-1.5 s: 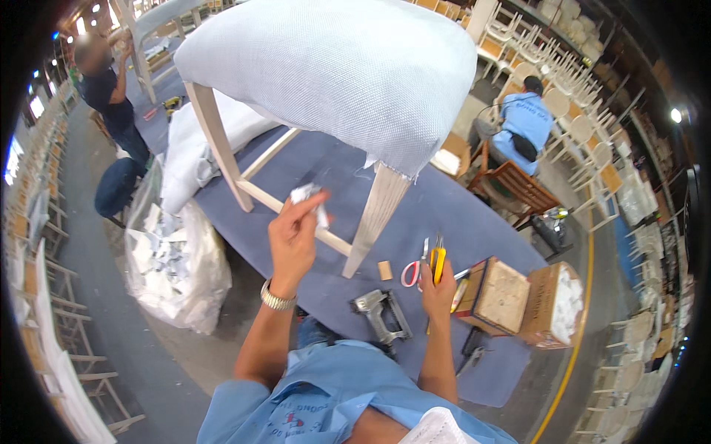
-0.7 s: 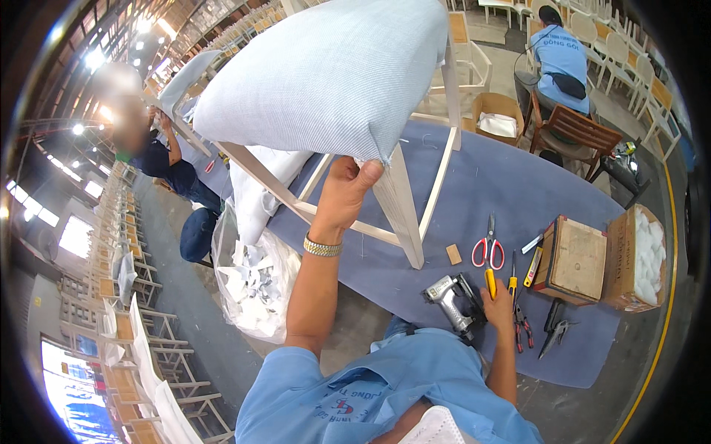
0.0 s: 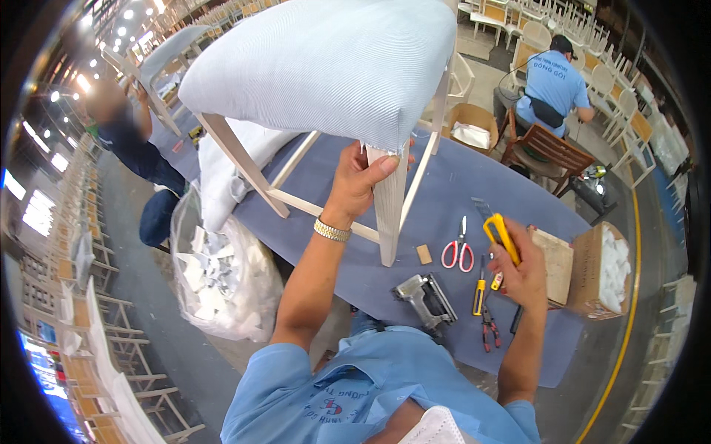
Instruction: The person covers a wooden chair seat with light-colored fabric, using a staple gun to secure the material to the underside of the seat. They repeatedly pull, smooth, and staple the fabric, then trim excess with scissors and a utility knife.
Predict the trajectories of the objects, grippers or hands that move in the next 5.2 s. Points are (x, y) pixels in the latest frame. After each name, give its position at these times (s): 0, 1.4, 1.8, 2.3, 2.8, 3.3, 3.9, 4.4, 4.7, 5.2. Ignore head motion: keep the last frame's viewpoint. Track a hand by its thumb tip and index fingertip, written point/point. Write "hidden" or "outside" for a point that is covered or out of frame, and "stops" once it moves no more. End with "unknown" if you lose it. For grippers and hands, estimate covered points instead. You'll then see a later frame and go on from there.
yellow utility knife: (502, 238) (408, 176) (366, 240) (471, 272) (473, 284) (467, 270) (469, 256) (485, 274) stops
left hand: (394, 162)/(399, 134) (394, 171)/(411, 143) (359, 144)/(406, 145) (413, 174)/(411, 138) (379, 156)/(384, 126) (376, 158)/(380, 126) (387, 159)/(386, 132) (349, 148)/(365, 123) (347, 145)/(366, 122) (357, 159)/(377, 137)
right hand: (495, 247)/(497, 222) (470, 189)/(432, 154) (469, 228)/(426, 207) (471, 280)/(478, 259) (458, 298)/(466, 282) (449, 285)/(456, 271) (453, 273)/(460, 258) (441, 307)/(444, 300) (465, 278)/(472, 271) (461, 286)/(476, 273)

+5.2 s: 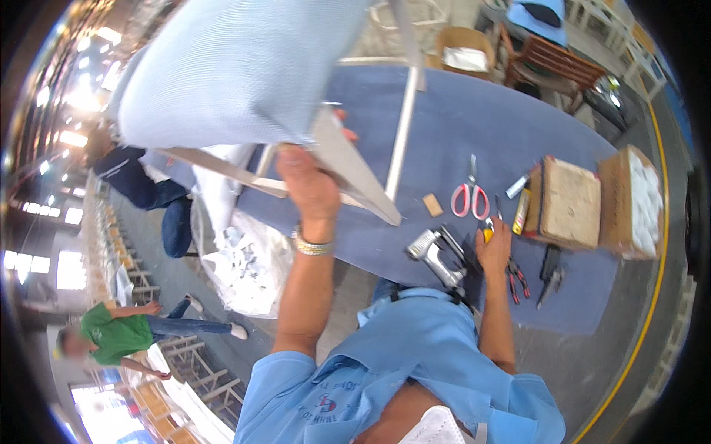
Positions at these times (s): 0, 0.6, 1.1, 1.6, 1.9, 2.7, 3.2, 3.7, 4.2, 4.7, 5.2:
red and white handled scissors: (471, 192) (458, 159) (378, 112) (364, 110) (365, 115) (380, 119) (365, 131) (366, 134) (368, 138) stops
left hand: (275, 155)/(314, 107) (289, 150)/(332, 112) (276, 154)/(309, 110) (287, 158)/(306, 106) (284, 156)/(309, 111) (280, 154)/(315, 112) (273, 155)/(298, 121) (272, 156)/(304, 117) (279, 152)/(313, 113) (285, 154)/(301, 102) (285, 155)/(301, 100)
right hand: (479, 233)/(494, 217) (447, 167)/(457, 138) (386, 113)/(373, 92) (359, 105)/(356, 93) (360, 111)/(355, 94) (367, 132)/(370, 107) (369, 147)/(360, 121) (367, 150)/(359, 124) (364, 152)/(363, 128) (370, 153)/(369, 130) (372, 154)/(370, 132)

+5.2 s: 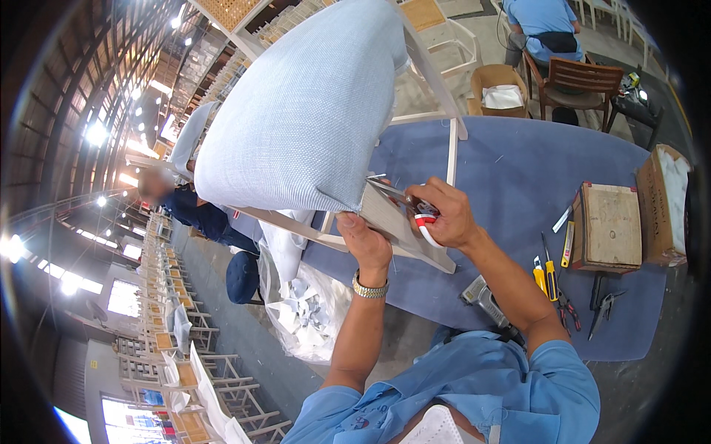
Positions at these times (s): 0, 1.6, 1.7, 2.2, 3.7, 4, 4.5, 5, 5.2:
red and white handled scissors: (411, 202) (481, 223) (510, 248) (513, 257) stops
left hand: (342, 220)/(352, 171) (336, 213)/(357, 181) (357, 193)/(370, 173) (364, 182)/(363, 162) (176, 164)/(197, 132) (218, 173)/(221, 120) (294, 204)/(249, 119) (217, 253)/(184, 193) (164, 177)/(169, 141)
right hand: (416, 212)/(412, 194) (476, 227)/(483, 211) (511, 251)/(519, 231) (416, 200)/(424, 158) (427, 216)/(441, 199) (420, 219)/(443, 200) (406, 221)/(432, 198) (444, 207)/(458, 191) (437, 200)/(448, 192)

